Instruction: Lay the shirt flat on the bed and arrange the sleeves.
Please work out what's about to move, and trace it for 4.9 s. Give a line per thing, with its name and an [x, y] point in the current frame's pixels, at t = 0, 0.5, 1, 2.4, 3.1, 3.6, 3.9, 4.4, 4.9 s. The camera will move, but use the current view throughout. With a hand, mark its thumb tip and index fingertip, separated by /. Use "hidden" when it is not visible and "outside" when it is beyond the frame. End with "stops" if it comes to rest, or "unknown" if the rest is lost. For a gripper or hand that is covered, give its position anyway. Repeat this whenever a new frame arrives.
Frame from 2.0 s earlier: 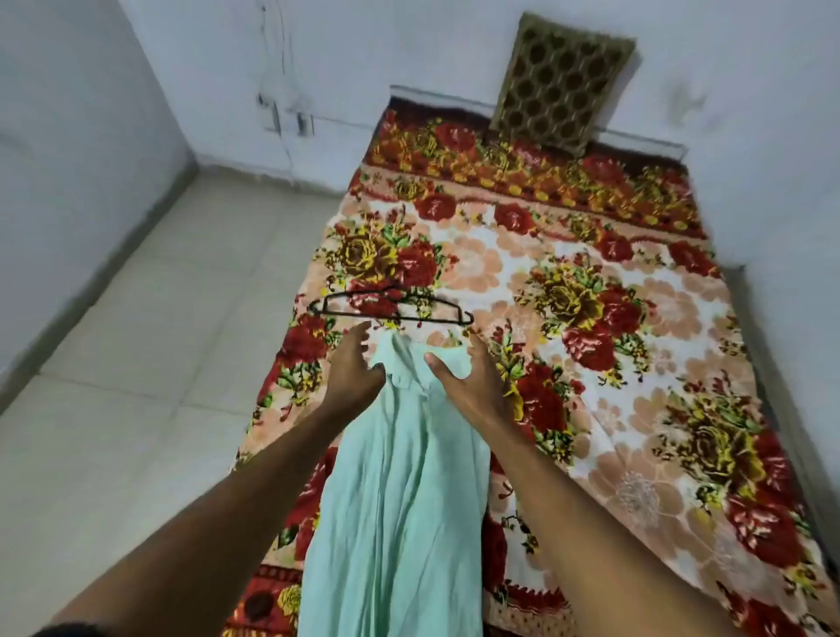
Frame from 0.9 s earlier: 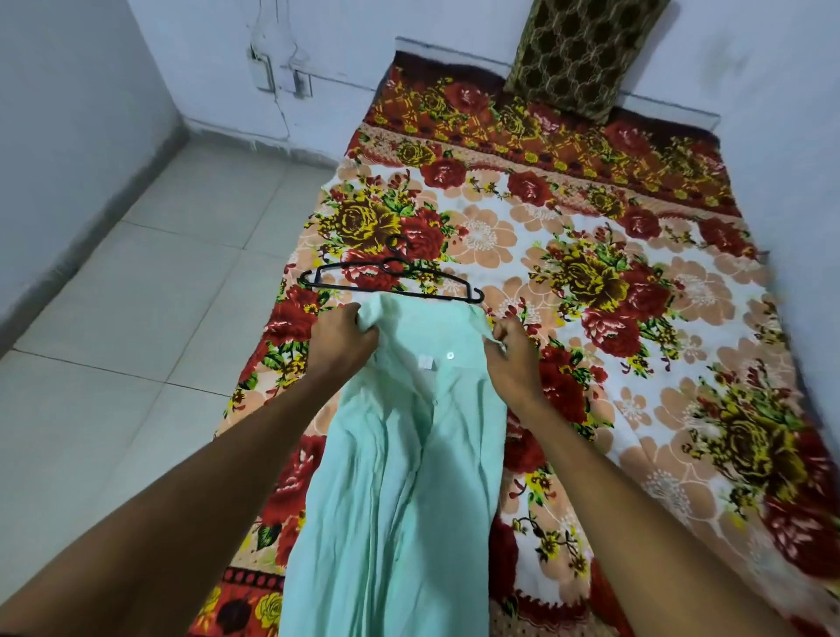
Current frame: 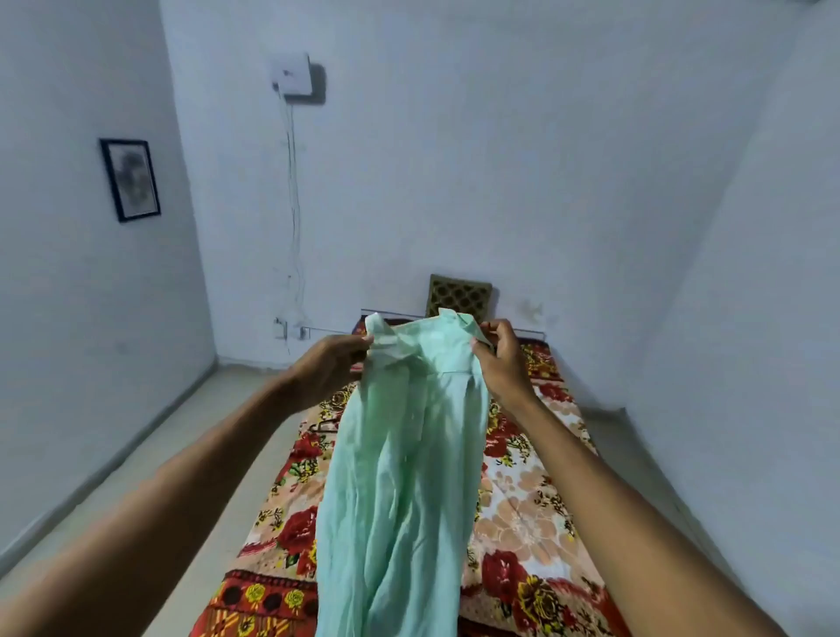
mint green button-up shirt: [404, 479] outside outside outside [381, 516] [381, 517] [380, 525] [377, 532] [373, 542]
left hand: [374, 348]/[389, 350] [364, 311]/[399, 231] [304, 316]/[320, 297] [235, 582]/[266, 566] [361, 406]/[353, 415] [363, 432]/[358, 437] [371, 446]/[361, 449] [364, 473]/[357, 470] [335, 486]/[331, 487]
right hand: [473, 342]/[475, 332] [501, 342]/[514, 305] [497, 336]/[510, 301] [409, 592]/[421, 541] [417, 417]/[426, 416] [409, 437]/[416, 431] [407, 457]/[419, 445] [386, 474]/[381, 465] [382, 473]/[379, 461]

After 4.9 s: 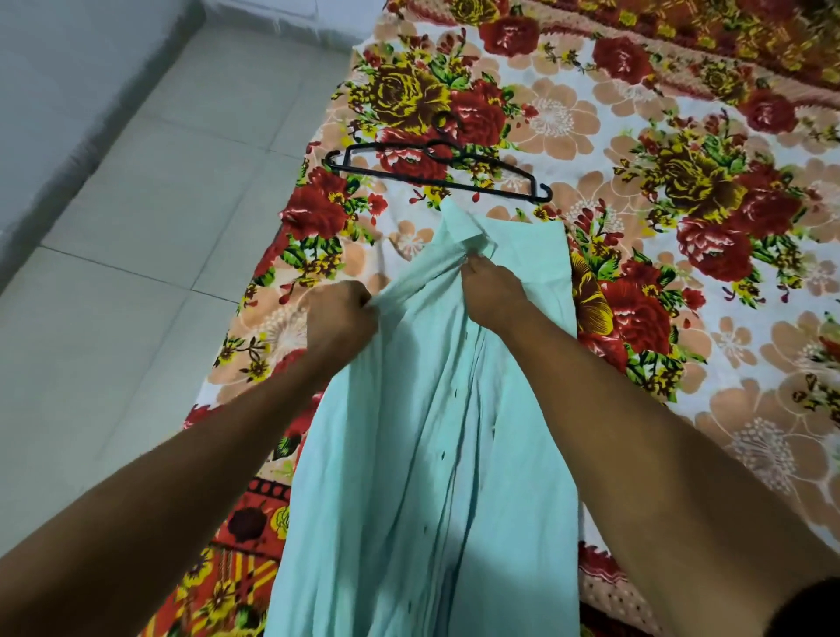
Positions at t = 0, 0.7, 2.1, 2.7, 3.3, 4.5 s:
mint green button-up shirt: [444, 440] [430, 483] [426, 508] [401, 509] [413, 500] [442, 471]
left hand: [372, 310]/[365, 310] [344, 406]/[310, 390] outside [134, 632]/[140, 636] [226, 623]/[230, 520] [557, 427]/[563, 372]
right hand: [474, 288]/[469, 258] [371, 395]/[372, 336] [236, 595]/[254, 594] [191, 625]/[206, 605] [279, 519]/[294, 486] [636, 403]/[632, 409]

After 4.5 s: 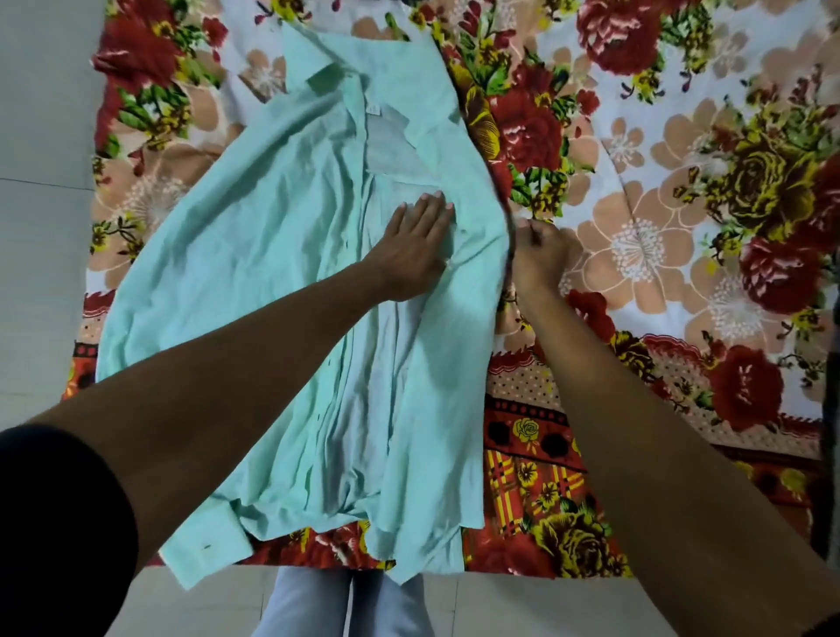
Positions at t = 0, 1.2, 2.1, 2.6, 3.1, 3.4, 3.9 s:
mint green button-up shirt: [344, 315] [342, 311] [348, 311] [358, 312] [377, 325] [390, 338] [389, 351]
left hand: [442, 258]/[445, 204] [368, 281]/[355, 249] [476, 408]/[484, 376] [511, 476]/[512, 411] [561, 462]/[540, 448] [588, 441]/[567, 445] [604, 445]/[586, 456]
right hand: [515, 222]/[515, 230] [473, 319]/[496, 307] [537, 370]/[542, 365] [547, 425]/[559, 419] [608, 436]/[600, 428] [559, 492]/[570, 468] [581, 489]/[572, 485]

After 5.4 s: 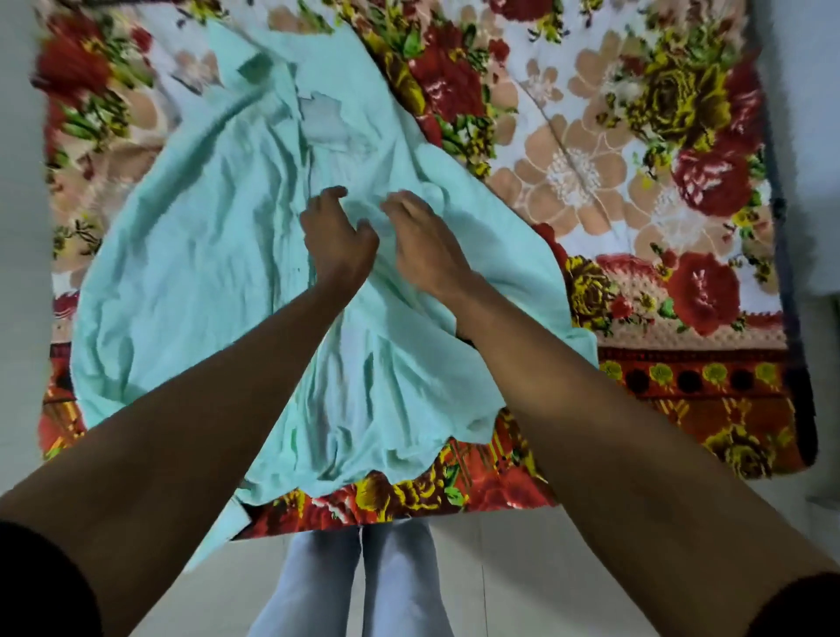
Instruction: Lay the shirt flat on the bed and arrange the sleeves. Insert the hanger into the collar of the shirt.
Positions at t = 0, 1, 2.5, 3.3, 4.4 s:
mint green button-up shirt: [322, 282] [329, 272] [328, 276] [330, 260] [366, 243]
left hand: [365, 226]/[346, 199] [355, 334]/[346, 337] [287, 362]/[283, 356] [282, 329]/[267, 310] [247, 73]/[208, 32]
right hand: [408, 237]/[393, 206] [347, 228]/[361, 224] [307, 286]/[304, 240] [312, 292]/[297, 245] [225, 8]/outside

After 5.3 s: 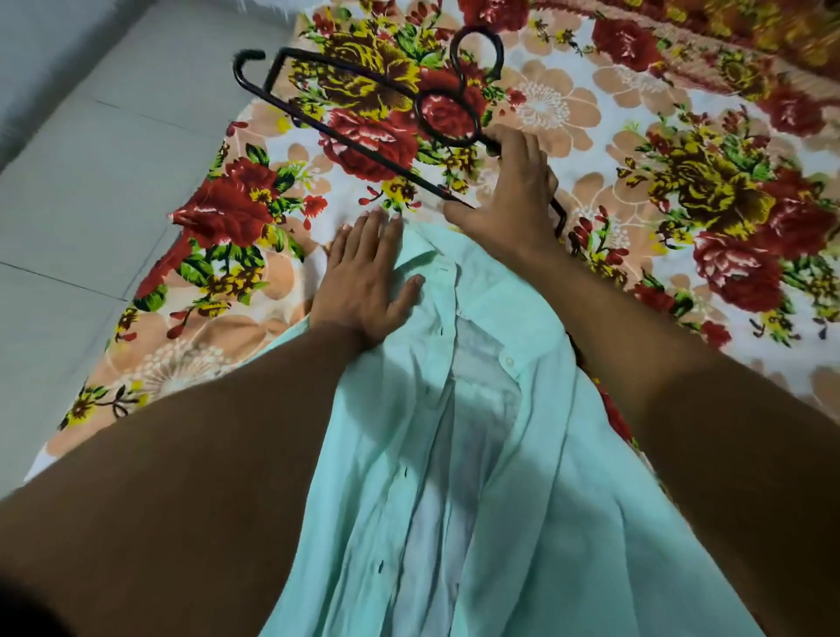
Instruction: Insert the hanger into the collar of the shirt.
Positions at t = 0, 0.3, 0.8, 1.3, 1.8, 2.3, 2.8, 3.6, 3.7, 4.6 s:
mint green button-up shirt: [459, 486] [427, 493] [422, 510] [411, 525] [406, 513] [402, 516] [400, 512] [402, 505] [402, 500] [406, 520]
black plastic hanger: [427, 134] [472, 250] [569, 319] [564, 368] [521, 347] [483, 348] [488, 344] [485, 308] [480, 303] [474, 318]
left hand: [416, 273]/[395, 215] [453, 320]/[420, 312] [402, 272]/[396, 284] [413, 269]/[405, 281] [406, 249]/[400, 264] [432, 252]/[426, 266] [475, 406]/[502, 308] [481, 373]/[497, 276] [480, 372]/[497, 273] [452, 372]/[483, 286]
right hand: [441, 204]/[483, 144] [477, 302]/[524, 242] [565, 373]/[626, 313] [564, 428]/[613, 368] [541, 405]/[563, 321] [495, 398]/[523, 325] [475, 398]/[513, 339] [525, 352]/[526, 344] [541, 348]/[538, 343] [573, 311]/[563, 322]

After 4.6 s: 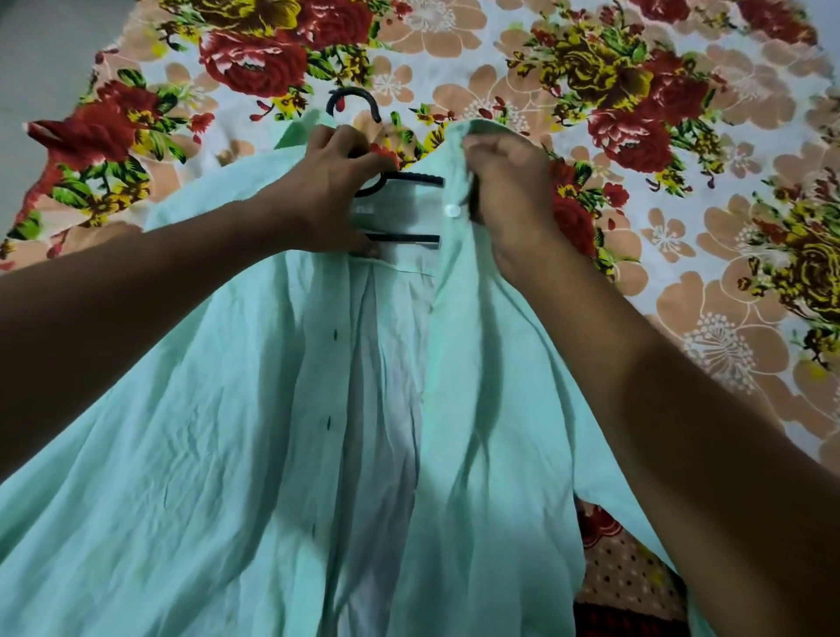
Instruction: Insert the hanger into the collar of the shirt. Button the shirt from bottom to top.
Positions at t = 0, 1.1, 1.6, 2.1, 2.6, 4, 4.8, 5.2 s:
mint green button-up shirt: [361, 420] [325, 508] [316, 606] [310, 585] [316, 565] [315, 599] [300, 631] outside
left hand: [372, 255]/[386, 164] outside outside outside outside outside outside outside
right hand: [466, 155]/[453, 158] outside outside outside outside outside outside outside

